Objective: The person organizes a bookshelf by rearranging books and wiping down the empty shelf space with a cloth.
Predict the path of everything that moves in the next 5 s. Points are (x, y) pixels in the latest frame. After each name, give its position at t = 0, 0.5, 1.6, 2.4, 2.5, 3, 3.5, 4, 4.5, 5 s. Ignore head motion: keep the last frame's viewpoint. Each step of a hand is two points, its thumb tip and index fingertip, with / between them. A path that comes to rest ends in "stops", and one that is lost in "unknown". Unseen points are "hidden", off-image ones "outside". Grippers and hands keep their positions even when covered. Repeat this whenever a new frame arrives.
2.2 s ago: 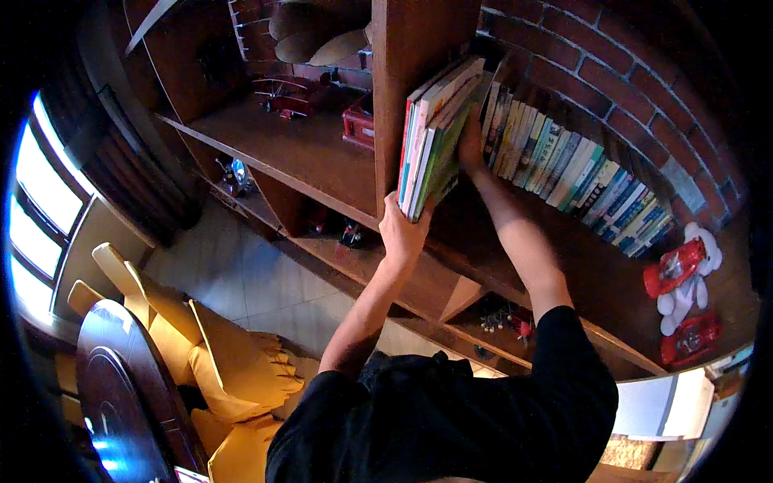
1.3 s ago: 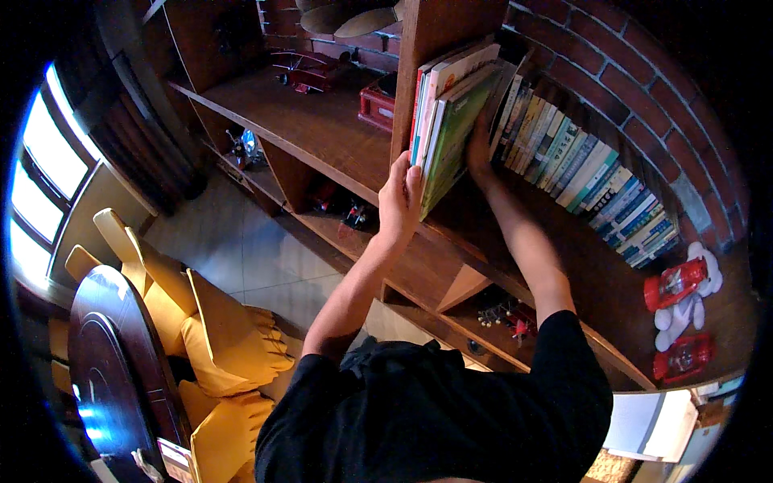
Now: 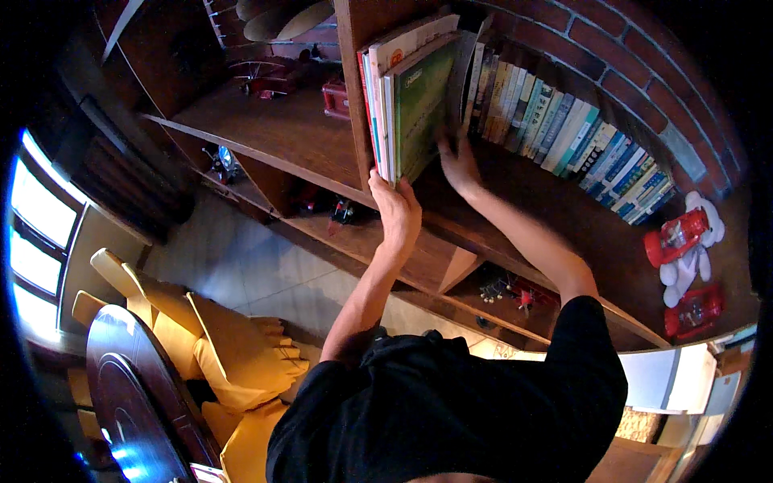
stack of thin books with dark green cover: (408, 99) (419, 95) (408, 95) (413, 85) (412, 83) (411, 104) (410, 110) stops
left hand: (404, 181)/(377, 166) (413, 178)/(392, 174) (407, 179)/(388, 176) (410, 191)/(399, 185) (408, 188)/(395, 182) (391, 196)/(379, 190) (393, 210)/(380, 195) (374, 322)/(374, 329) (305, 427)/(308, 432) outside
right hand: (441, 133)/(450, 115) (429, 123)/(441, 101) (426, 115)/(441, 99) (390, 136)/(422, 89) (388, 134)/(422, 90) (410, 129)/(431, 92) (442, 129)/(447, 104) (315, 315)/(300, 313) (279, 431)/(279, 434) (212, 453)/(212, 451)

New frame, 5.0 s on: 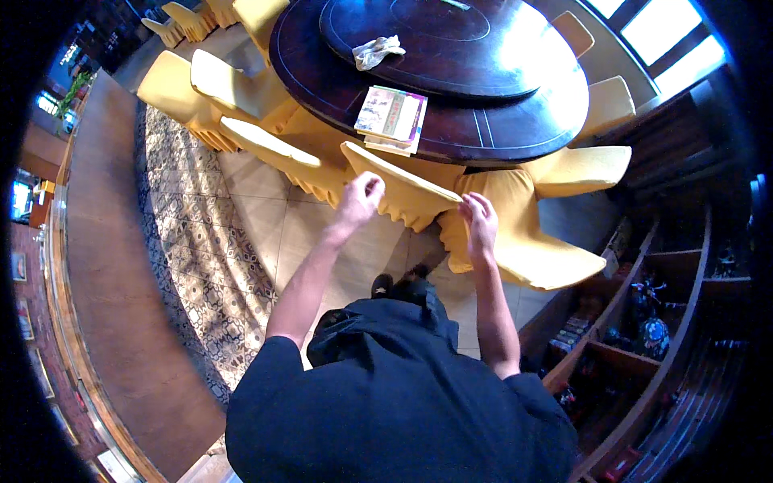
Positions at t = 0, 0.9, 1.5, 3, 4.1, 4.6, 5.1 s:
beige book with ink painting cover: (390, 115) (391, 122) (394, 123) (413, 131) (451, 207) (498, 188) (501, 342)
colorful children's book with fox cover: hidden (423, 124) (423, 124) (390, 127) (475, 168) (577, 237) (596, 296)
white manual with teal graphic: hidden hidden hidden hidden (417, 182) (542, 188) (562, 279)
light green book with white border: hidden hidden hidden hidden hidden (527, 207) (550, 282)
left hand: (383, 183)/(381, 184) (370, 132)/(362, 134) (389, 130)/(394, 107) (377, 133)/(381, 135) (433, 156)/(442, 160) (565, 183)/(567, 198) (583, 258)/(589, 260)
right hand: (473, 199)/(470, 194) (409, 143)/(419, 148) (413, 151)/(423, 158) (432, 147)/(437, 142) (439, 257)/(451, 258) (440, 203)/(448, 215) (442, 361)/(450, 383)

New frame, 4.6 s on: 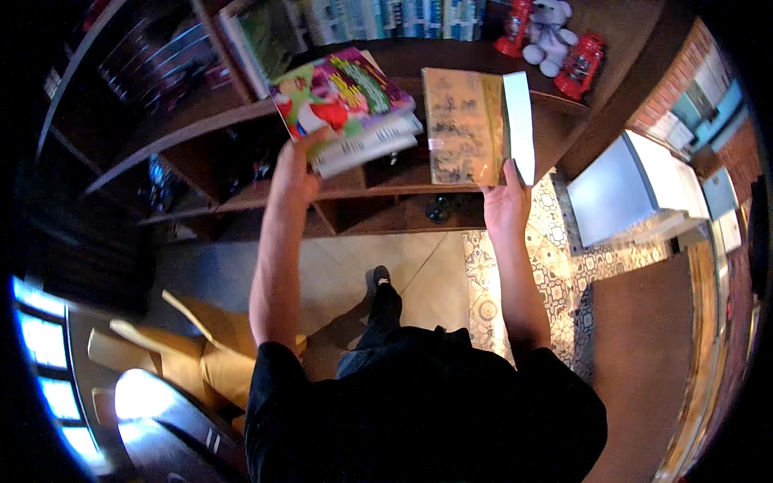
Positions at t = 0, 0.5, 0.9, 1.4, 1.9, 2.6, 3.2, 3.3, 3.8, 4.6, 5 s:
beige book with ink painting cover: (473, 127) (506, 59) (497, 64) (499, 56) (488, 49) (503, 42) outside (503, 1) (487, 10) (507, 1) (507, 1)
colorful children's book with fox cover: (338, 97) (342, 62) (377, 44) (377, 44) (377, 44) (377, 44) (377, 44) (377, 44) (377, 44) (377, 44) (378, 50)
white manual with teal graphic: (362, 139) (382, 83) (421, 53) (421, 53) (421, 53) (421, 53) (421, 53) (421, 53) (421, 53) (421, 53) (431, 55)
light green book with white border: (374, 151) (383, 97) (412, 71) (412, 71) (412, 71) (412, 71) (412, 71) (412, 71) (412, 71) (412, 71) (428, 71)
left hand: (323, 128)/(326, 123) (352, 78)/(332, 82) (498, 81)/(488, 56) (488, 66)/(480, 74) (490, 67)/(483, 65) (507, 36)/(504, 38) outside outside outside (370, 40)/(358, 48) (394, 78)/(386, 86)
right hand: (513, 164)/(510, 151) (542, 77)/(533, 70) (527, 73)/(515, 74) (522, 72)/(523, 57) (505, 75)/(501, 65) (540, 65)/(535, 53) (504, 9)/outside (498, 14)/(502, 3) (483, 28)/(488, 15) (444, 53)/(429, 42) (398, 49)/(393, 45)

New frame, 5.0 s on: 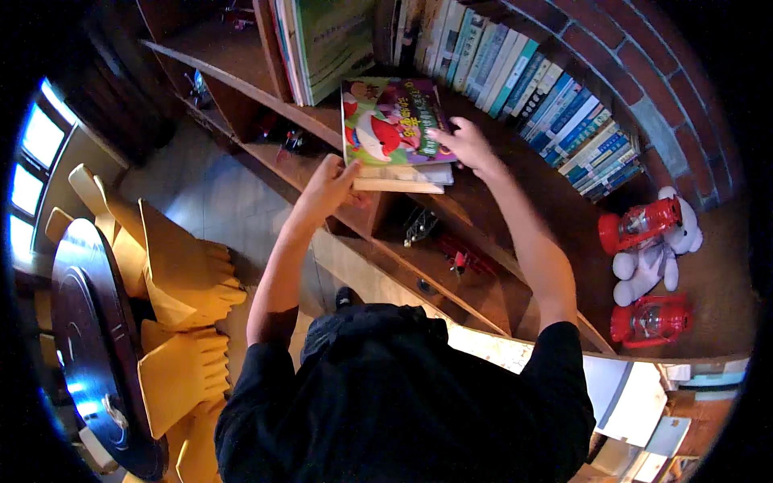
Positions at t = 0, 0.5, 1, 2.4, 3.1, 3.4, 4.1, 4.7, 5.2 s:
colorful children's book with fox cover: (394, 121) (492, 179) (515, 204) hidden (479, 179) (493, 199) (461, 138) (495, 181) (425, 78)
white manual with teal graphic: (401, 174) (396, 141) (404, 136) (515, 194) (491, 211) (509, 216) (511, 205) (508, 92) (413, 14)
light green book with white border: (399, 186) (404, 192) (411, 198) (435, 117) (529, 222) (543, 226) (544, 218) (548, 110) (439, 12)
left hand: (361, 165)/(360, 164) (380, 167)/(386, 168) (356, 150)/(349, 142) (388, 153)/(396, 143) (458, 198)/(457, 200) (474, 212)/(485, 200) (402, 136)/(410, 120) (458, 177)/(457, 167) (397, 103)/(386, 90)
right hand: (429, 133)/(450, 124) (539, 189)/(531, 178) (556, 228)/(552, 216) (540, 203)/(537, 193) (553, 231)/(553, 217) (565, 231)/(563, 219) (566, 229)/(566, 216) (533, 204)/(535, 186) (453, 81)/(459, 64)

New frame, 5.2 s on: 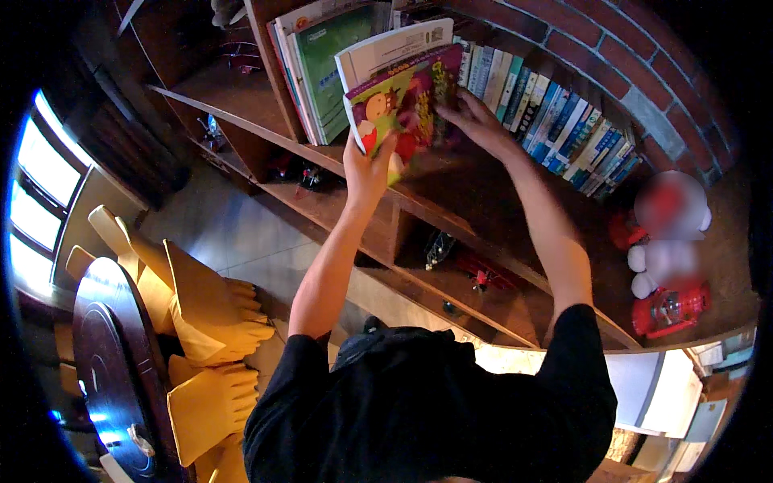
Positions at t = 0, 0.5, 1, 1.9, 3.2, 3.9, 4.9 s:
colorful children's book with fox cover: (408, 111) (351, 86) (350, 79) (334, 115) (334, 115) hidden hidden
white manual with teal graphic: (386, 54) (335, 51) (333, 88) (332, 115) stops
light green book with white border: (411, 46) (349, 36) hidden hidden hidden hidden hidden
left hand: (391, 136)/(380, 126) (344, 105)/(335, 101) (340, 140)/(332, 139) (369, 222)/(373, 228) (301, 390)/(315, 405) (197, 457)/(205, 460) (140, 438)/(136, 445)
right hand: (440, 107)/(445, 89) (371, 86)/(387, 65) (344, 112)/(355, 90) (397, 98)/(388, 91) (343, 377)/(341, 384) (203, 408)/(209, 414) (174, 372)/(178, 375)

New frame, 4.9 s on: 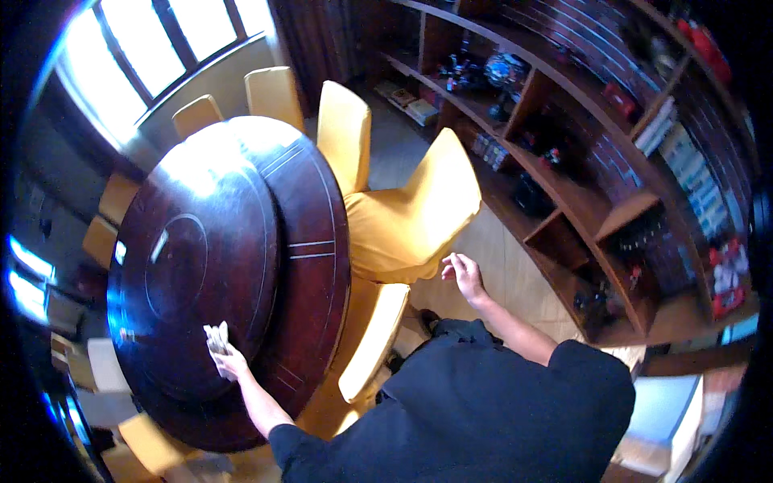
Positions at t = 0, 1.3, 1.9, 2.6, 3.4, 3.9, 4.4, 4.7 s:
light gray cleaning cloth: (220, 348) (582, 250) (636, 234) (603, 259) (593, 225) (579, 210) (590, 200) (584, 228)
left hand: (231, 341)/(214, 347) (546, 247)/(536, 254) (617, 228)/(612, 225) (620, 209)/(615, 205) (548, 191)/(547, 189) (563, 188)/(564, 181) (563, 186)/(564, 178) (561, 181)/(562, 176)
right hand: (454, 255)/(445, 262) (608, 253)/(611, 245) (661, 243)/(668, 235) (607, 248)/(602, 244) (586, 217)/(589, 214) (581, 198)/(583, 195) (588, 192)/(590, 191) (580, 218)/(583, 217)

